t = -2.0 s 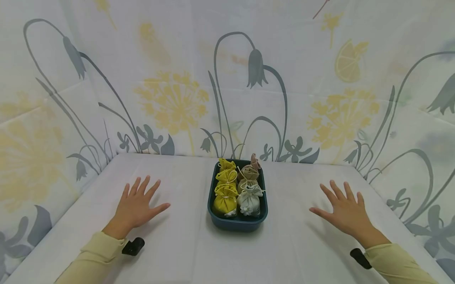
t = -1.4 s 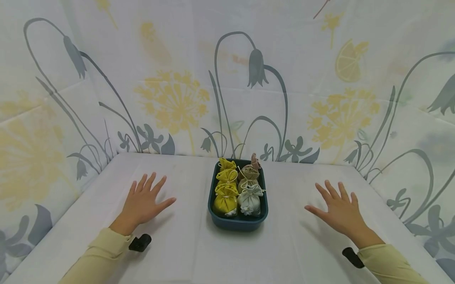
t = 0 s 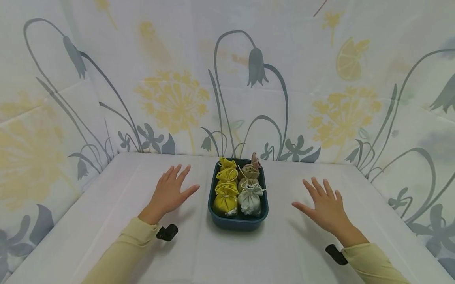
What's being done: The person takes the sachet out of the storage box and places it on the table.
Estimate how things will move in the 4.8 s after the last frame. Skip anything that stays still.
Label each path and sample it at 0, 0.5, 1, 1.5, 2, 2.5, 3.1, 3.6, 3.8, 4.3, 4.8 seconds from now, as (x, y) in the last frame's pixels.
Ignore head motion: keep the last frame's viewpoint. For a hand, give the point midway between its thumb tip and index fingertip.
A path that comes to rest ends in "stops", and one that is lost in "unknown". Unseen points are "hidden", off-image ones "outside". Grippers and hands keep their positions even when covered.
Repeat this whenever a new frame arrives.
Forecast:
light gray-blue sachet: (250, 200) (250, 200) (250, 200) (250, 200) (250, 200) (250, 200) (250, 200) (249, 201) (249, 201) (249, 196) (253, 190)
left hand: (196, 176) (205, 173) (212, 177) (215, 183) stops

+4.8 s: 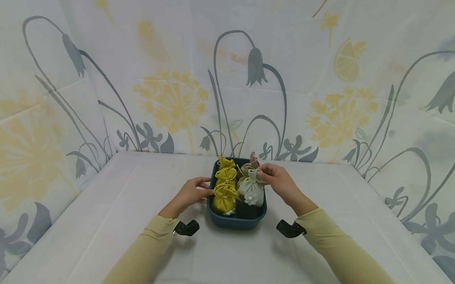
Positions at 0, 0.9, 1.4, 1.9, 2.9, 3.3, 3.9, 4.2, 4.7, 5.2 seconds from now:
light gray-blue sachet: (252, 189) (266, 179) (279, 173) (282, 170) (276, 171) (276, 171) (270, 182) stops
right hand: (258, 172) (276, 160) (290, 156) (291, 155) (284, 159) (286, 159) (293, 166) (290, 171) (282, 174) (275, 177)

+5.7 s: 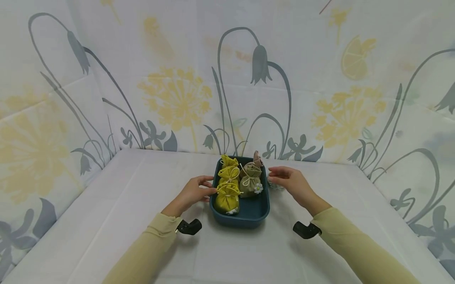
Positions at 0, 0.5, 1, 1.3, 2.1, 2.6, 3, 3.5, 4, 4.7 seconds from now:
olive khaki sachet: (250, 181) (250, 181) (250, 181) (250, 181) (250, 181) (250, 178) (250, 180) (254, 183) (263, 190) (283, 193)
right hand: (270, 173) (262, 171) (256, 169) (254, 168) (253, 168) (253, 165) (254, 166) (262, 168) (274, 174) (293, 177)

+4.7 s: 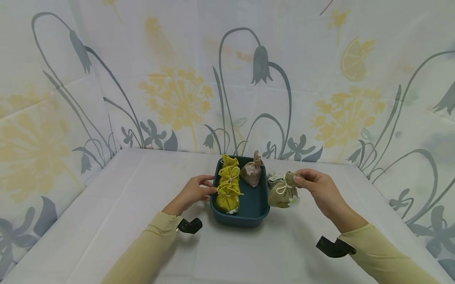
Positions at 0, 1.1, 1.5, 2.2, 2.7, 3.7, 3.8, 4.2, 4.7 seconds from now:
olive khaki sachet: (283, 192) (304, 186) (303, 183) (300, 180) stops
right hand: (293, 176) (315, 173) (315, 169) (311, 168) (320, 170) (301, 179) (300, 180) (293, 181) (281, 183)

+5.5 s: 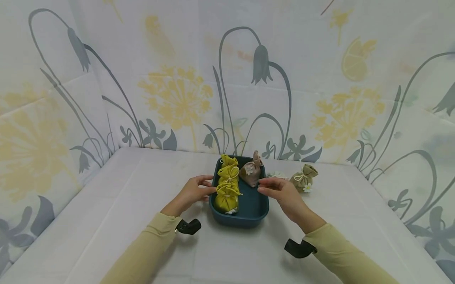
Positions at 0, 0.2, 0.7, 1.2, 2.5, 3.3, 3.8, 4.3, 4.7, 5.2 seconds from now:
yellow sachet: (227, 199) (227, 199) (227, 199) (227, 199) (229, 196) (238, 192) (252, 191) (269, 190) (284, 190) (297, 190)
right hand: (260, 185) (254, 186) (241, 184) (232, 186) (235, 180) (247, 174) (262, 171) (280, 171) (295, 171) (308, 174)

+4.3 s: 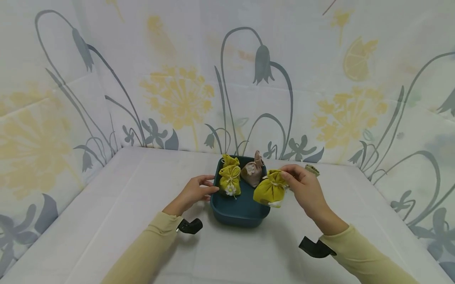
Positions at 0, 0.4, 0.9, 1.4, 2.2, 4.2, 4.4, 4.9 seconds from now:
yellow sachet: (270, 189) (285, 189) (298, 190) (306, 191) (305, 194) (301, 197) stops
right hand: (281, 171) (296, 171) (309, 174) (317, 176) (316, 177) (287, 168) (281, 167) (276, 162)

